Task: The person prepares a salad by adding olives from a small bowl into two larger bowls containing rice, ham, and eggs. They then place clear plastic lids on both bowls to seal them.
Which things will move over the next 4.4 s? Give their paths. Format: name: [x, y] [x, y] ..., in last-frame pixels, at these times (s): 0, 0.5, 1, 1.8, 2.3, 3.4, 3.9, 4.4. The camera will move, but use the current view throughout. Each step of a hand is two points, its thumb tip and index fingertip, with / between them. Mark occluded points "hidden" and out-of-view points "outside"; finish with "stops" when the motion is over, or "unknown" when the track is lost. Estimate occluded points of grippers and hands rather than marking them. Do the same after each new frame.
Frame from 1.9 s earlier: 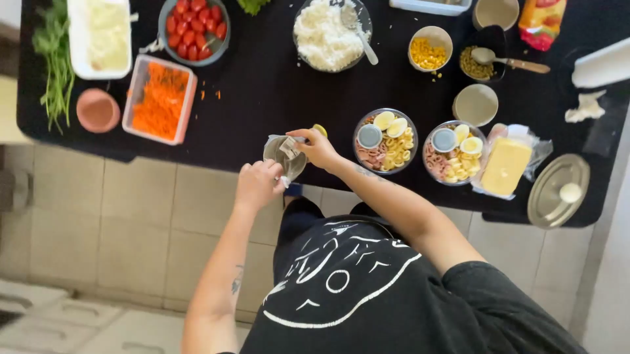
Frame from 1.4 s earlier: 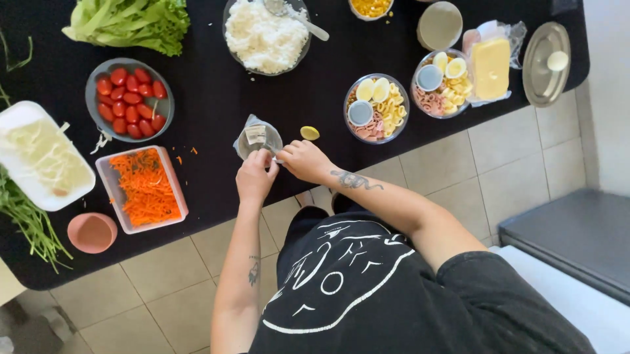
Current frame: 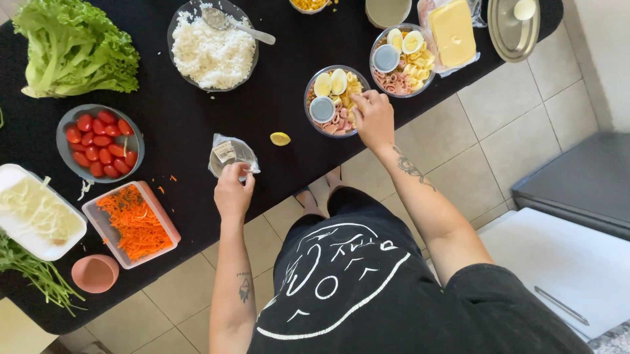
left hand: [250, 175]/[247, 170] [250, 176]/[246, 172] [249, 180]/[245, 178] [249, 179]/[247, 179] [325, 119]/[321, 109] [408, 71]/[409, 62] [260, 156]/[257, 143] [247, 176]/[243, 169]
right hand: [354, 110]/[352, 98] [364, 102]/[357, 94] [258, 174]/[257, 172] [399, 86]/[405, 78] [398, 79]/[412, 63] [434, 70]/[436, 53] [360, 131]/[362, 128] [257, 168]/[258, 165]

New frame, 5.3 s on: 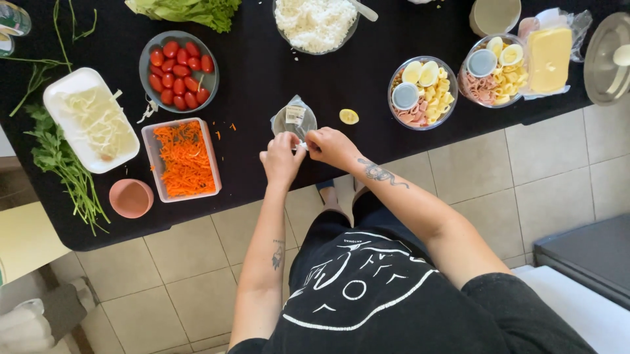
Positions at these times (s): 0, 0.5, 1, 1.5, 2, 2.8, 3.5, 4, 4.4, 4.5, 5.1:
small bowl of green olives: [294, 125] [294, 127] [289, 122] [294, 122] [294, 122] [310, 135] [332, 145] [368, 146] [413, 140] [420, 139] [454, 156]
clear plastic bag with label: [294, 121] [294, 123] [291, 119] [295, 117] [297, 123] [309, 134] [259, 118] stops
left hand: [300, 148]/[296, 147] [298, 160]/[291, 151] [300, 149]/[283, 146] [300, 142]/[296, 138] [307, 136]/[307, 139] [288, 139]/[286, 138] [303, 140]/[297, 123] [338, 140]/[342, 121] [387, 137]/[383, 120] [394, 138]/[390, 121] [430, 164]/[418, 149]
right hand: [312, 150]/[313, 146] [314, 143]/[308, 136] [307, 139]/[305, 131] [302, 144]/[322, 119] [322, 141]/[321, 139] [329, 145]/[327, 134] [351, 143]/[352, 136] [378, 160]/[381, 148] [415, 150]/[420, 141] [424, 147]/[429, 139] [449, 171]/[447, 160]

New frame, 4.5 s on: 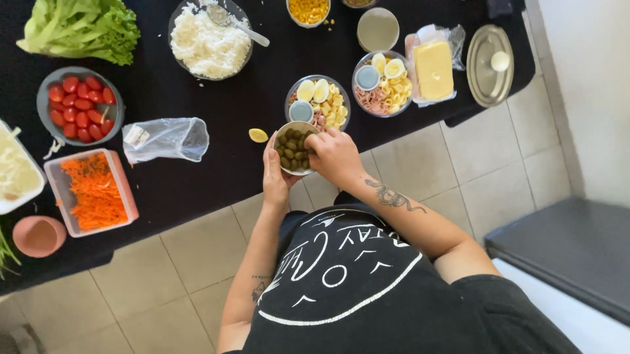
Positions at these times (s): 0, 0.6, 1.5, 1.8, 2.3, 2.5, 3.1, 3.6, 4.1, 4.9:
small bowl of green olives: [296, 148] [337, 161] [306, 156] [311, 149] [319, 149] [318, 151] [313, 157] [302, 162] [306, 163] [357, 136]
left hand: [268, 149]/[273, 134] [314, 171]/[309, 158] [282, 171]/[278, 157] [291, 163]/[281, 150] [296, 164]/[289, 149] [296, 165]/[289, 149] [292, 175]/[287, 162] [279, 179]/[273, 166] [283, 180]/[277, 165] [334, 145]/[326, 133]
right hand: [311, 156]/[312, 147] [348, 176]/[345, 166] [322, 140]/[317, 137] [320, 159]/[318, 148] [325, 158]/[316, 154] [324, 161]/[316, 153] [315, 182]/[308, 172] [326, 110]/[319, 103] [322, 152]/[323, 148] [374, 127]/[370, 115]

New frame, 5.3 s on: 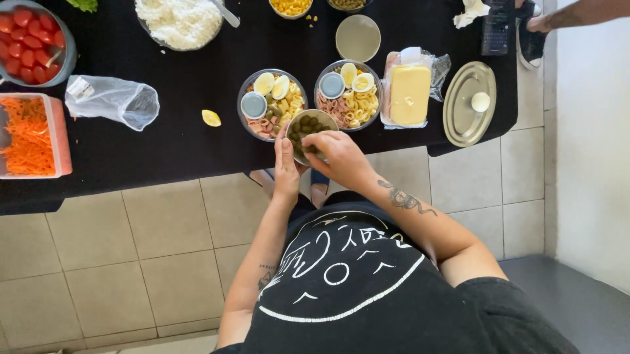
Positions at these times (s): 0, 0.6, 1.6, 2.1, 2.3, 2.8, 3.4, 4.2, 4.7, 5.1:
small bowl of green olives: [311, 136] [297, 138] [285, 141] [293, 143] [293, 143] [297, 144] [306, 145] [299, 142] [297, 148] [296, 146]
left hand: [281, 140]/[282, 123] [267, 141]/[271, 125] [254, 145]/[258, 131] [266, 144]/[266, 128] [266, 145]/[267, 129] [270, 144]/[272, 128] [282, 142]/[284, 130] [270, 144]/[273, 131] [272, 151]/[274, 138] [267, 149]/[270, 135]
right hand: [308, 153]/[303, 142] [306, 147]/[305, 145] [333, 113]/[333, 99] [306, 160]/[305, 145] [307, 160]/[307, 146] [303, 163]/[302, 146] [317, 155]/[313, 143] [342, 108]/[343, 92] [298, 155]/[299, 146] [350, 105]/[346, 97]

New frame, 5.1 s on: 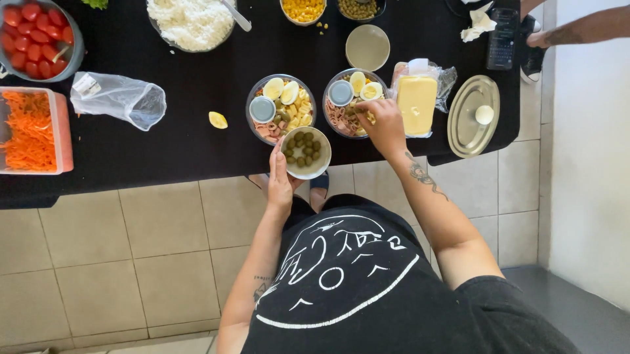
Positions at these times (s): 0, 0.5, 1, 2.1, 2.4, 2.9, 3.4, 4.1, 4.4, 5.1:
small bowl of green olives: [305, 152] [303, 152] [300, 150] [187, 92] [194, 85] [186, 94] stops
left hand: [276, 154]/[279, 140] [275, 154]/[278, 140] [276, 151]/[277, 136] [161, 96]/[165, 91] [172, 90]/[169, 83] [163, 155]/[171, 152] [60, 147]/[69, 154] outside outside outside
right hand: [359, 114]/[356, 106] [355, 118]/[357, 102] [306, 150]/[313, 140] [284, 110]/[274, 102] [286, 129]/[277, 101] [216, 155]/[209, 147] [120, 162]/[113, 170] [34, 296]/outside outside outside

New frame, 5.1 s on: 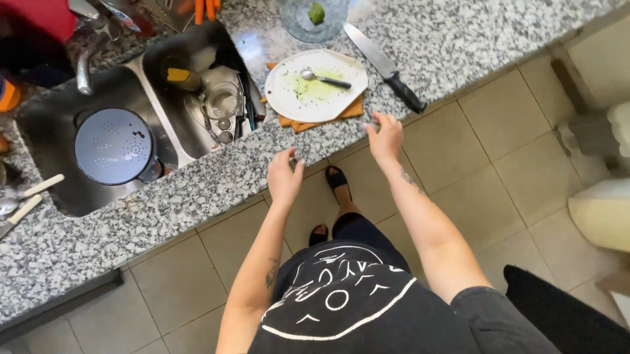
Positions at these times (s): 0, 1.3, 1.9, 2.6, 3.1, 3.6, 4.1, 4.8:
left hand: [303, 158]/[293, 147] [254, 261]/[252, 266] outside outside outside outside outside outside
right hand: [365, 126]/[372, 114] [270, 251]/[278, 257] outside outside outside outside outside outside

